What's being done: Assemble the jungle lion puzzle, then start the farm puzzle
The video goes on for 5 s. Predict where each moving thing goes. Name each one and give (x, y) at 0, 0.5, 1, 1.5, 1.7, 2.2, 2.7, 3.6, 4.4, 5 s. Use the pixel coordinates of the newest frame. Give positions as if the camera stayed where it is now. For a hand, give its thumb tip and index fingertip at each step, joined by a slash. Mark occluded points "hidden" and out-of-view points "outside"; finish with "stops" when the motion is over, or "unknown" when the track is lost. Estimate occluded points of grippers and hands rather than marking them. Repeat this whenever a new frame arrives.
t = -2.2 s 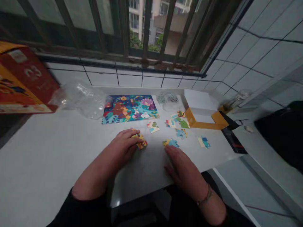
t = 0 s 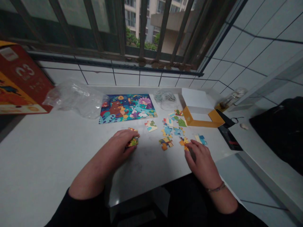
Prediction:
stack of puzzle pieces: (133, 139) (132, 139) (130, 137) (130, 137) (130, 137) (130, 137) (130, 137) (121, 140) (124, 138) (124, 137)
green and yellow puzzle piece: hidden (133, 141) (157, 168) (178, 153) (179, 150) (180, 148) hidden hidden hidden hidden
red and yellow patterned puzzle piece: hidden hidden (149, 165) (152, 155) (152, 153) (155, 140) (156, 140) hidden hidden hidden
teal puzzle piece with red and yellow stripes: hidden hidden hidden hidden hidden hidden hidden (96, 139) (73, 138) (70, 138)
green and cream puzzle piece: hidden hidden hidden hidden hidden hidden hidden (110, 141) (113, 135) (101, 133)
left hand: (133, 145)/(138, 136) (137, 144)/(137, 130) (155, 176)/(159, 159) (153, 156)/(153, 154) (150, 151)/(150, 157) (152, 152)/(157, 145) (146, 149)/(152, 136) (92, 146)/(79, 135) (104, 148)/(108, 134) (108, 147)/(114, 135)
right hand: (187, 151)/(187, 145) (151, 155)/(149, 142) (166, 170)/(162, 171) (183, 167)/(177, 164) (180, 162)/(176, 158) (194, 149)/(198, 143) (173, 155)/(167, 144) (116, 149)/(113, 138) (117, 142)/(115, 130) (122, 139)/(116, 132)

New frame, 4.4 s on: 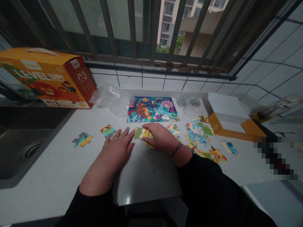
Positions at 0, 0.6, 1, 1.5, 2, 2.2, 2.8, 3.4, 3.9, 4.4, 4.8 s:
stack of puzzle pieces: (149, 137) (149, 136) (154, 139) (155, 139) (151, 142) (154, 140) (159, 147) (163, 158) stops
teal puzzle piece with red and yellow stripes: (108, 131) (106, 131) (106, 131) (99, 131) stops
green and cream puzzle piece: (139, 133) (129, 130) (120, 130) (110, 130) stops
blue and yellow puzzle piece with gray patch: hidden hidden (134, 128) (131, 128) (130, 129) (130, 129) (130, 129) (130, 129) (130, 129) (124, 129) (124, 129)
yellow puzzle piece with green patch: hidden hidden hidden hidden hidden hidden (159, 125) (152, 127) (146, 128) (139, 127) (138, 128)
green and turquoise puzzle piece: hidden hidden hidden hidden hidden (162, 127) (172, 118) (165, 121) (164, 122) (164, 123) (165, 121)
left hand: (131, 143)/(134, 131) (133, 143)/(139, 133) (135, 141)/(137, 131) (133, 140)/(131, 130) (147, 154)/(149, 135) (146, 154)/(148, 142) (153, 155)/(155, 137) (152, 150)/(152, 138) (152, 148)/(150, 136) (148, 145)/(147, 135) (155, 153)/(159, 145)
right hand: (142, 139)/(141, 128) (147, 138)/(142, 130) (154, 128)/(153, 127) (154, 136)/(157, 129) (152, 148)/(149, 138) (155, 131)/(157, 125) (165, 116)/(170, 115) (157, 123)/(160, 119) (158, 123)/(160, 119) (160, 125)/(160, 122) (169, 115)/(167, 115)

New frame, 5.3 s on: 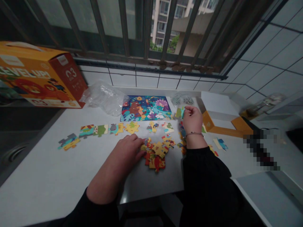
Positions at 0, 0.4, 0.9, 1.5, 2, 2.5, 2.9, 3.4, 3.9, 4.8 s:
stack of puzzle pieces: (156, 156) (156, 156) (156, 156) (156, 156) (157, 158) (155, 160) (141, 161) (144, 160) (137, 161) hidden
green and turquoise puzzle piece: (180, 113) (161, 120) (132, 140) (110, 148) (96, 148) stops
yellow, red and brown puzzle piece: (146, 144) (132, 147) (109, 146) (77, 152) stops
yellow speckled puzzle piece: hidden hidden hidden hidden (160, 146) (159, 134) (154, 132) (140, 134) (135, 136) (135, 136)
lion face puzzle piece: hidden hidden hidden hidden hidden (157, 160) (121, 147) (114, 143) stops
yellow puzzle piece with red grass: hidden hidden hidden hidden hidden hidden (148, 156) (148, 156) (144, 156) (144, 139)
orange lion body puzzle piece: hidden hidden hidden hidden hidden hidden (138, 163) (140, 163) (134, 164) (136, 156)
left hand: (142, 151)/(144, 145) (126, 152)/(128, 147) (111, 149)/(112, 144) (103, 157)/(115, 150) (156, 172)/(154, 156) (151, 170)/(150, 159) (118, 154)/(113, 148) (139, 170)/(138, 161) (130, 173)/(132, 159) (119, 145)/(110, 144)
right hand: (187, 110)/(186, 108) (165, 116)/(165, 114) (148, 134)/(145, 130) (155, 135)/(156, 132) (162, 157)/(158, 145) (157, 128)/(160, 132) (154, 127)/(157, 130) (147, 135)/(145, 127) (145, 166)/(141, 155) (146, 137)/(148, 135)

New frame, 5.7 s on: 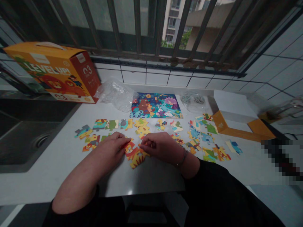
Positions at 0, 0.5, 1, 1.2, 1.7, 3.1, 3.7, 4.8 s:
lion face puzzle piece: (130, 148) (138, 152) (149, 155) (149, 155) (150, 154) stops
yellow puzzle piece with red grass: (138, 160) (142, 166) (147, 172) (147, 172) (148, 170) (155, 170) stops
orange lion body puzzle piece: (150, 149) (152, 148) (160, 142) (160, 142) (160, 142) (166, 160) (167, 160) (165, 162)
left hand: (123, 148)/(131, 143) (134, 151)/(140, 149) (145, 154)/(152, 156) (145, 152)/(151, 155) (148, 153)/(152, 155) (144, 155)/(151, 153) stops
right hand: (140, 149)/(143, 148) (155, 156)/(161, 150) (147, 176)/(149, 177) (149, 175)/(150, 176) (150, 174)/(150, 177) (174, 164)/(165, 160) (163, 158)/(166, 158) (164, 162)/(168, 157)

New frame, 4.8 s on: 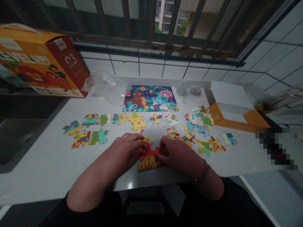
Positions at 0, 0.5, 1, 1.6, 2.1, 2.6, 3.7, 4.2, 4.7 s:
yellow, red and brown puzzle piece: (81, 139) (81, 139) (81, 139) (81, 139) (81, 139) (81, 139) (88, 138) hidden hidden
yellow speckled puzzle piece: (138, 126) (138, 126) (134, 131) (124, 147) (126, 145) (128, 149) (131, 141) stops
left hand: (139, 151)/(146, 149) (137, 136)/(136, 129) (130, 137)/(131, 136) (119, 152)/(128, 141) (127, 150)/(131, 140) (128, 152)/(135, 146) (96, 139)/(88, 135) unknown
right hand: (158, 156)/(162, 151) (155, 161)/(159, 159) (155, 161)/(160, 160) (155, 161)/(160, 160) (155, 160)/(160, 159) (155, 160)/(159, 159) (158, 153)/(161, 152) (163, 136)/(167, 140) (164, 136)/(167, 139)

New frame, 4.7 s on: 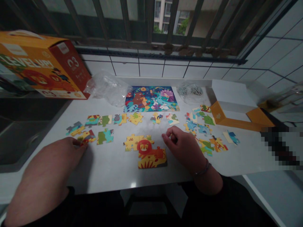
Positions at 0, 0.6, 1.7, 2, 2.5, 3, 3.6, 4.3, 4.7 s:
orange and brown puzzle piece: hidden hidden hidden hidden hidden (188, 135) (176, 131) (162, 129) (178, 124)
yellow, red and brown puzzle piece: hidden (101, 133) (161, 134) (162, 134) (171, 136) stops
right hand: (164, 136)/(168, 139) (162, 137)/(166, 140) (159, 141)/(158, 135) (158, 142)/(158, 136) (166, 136)/(163, 133) (188, 142)/(195, 138) (179, 138)/(175, 130) (165, 137)/(163, 135) (181, 129)/(181, 126)

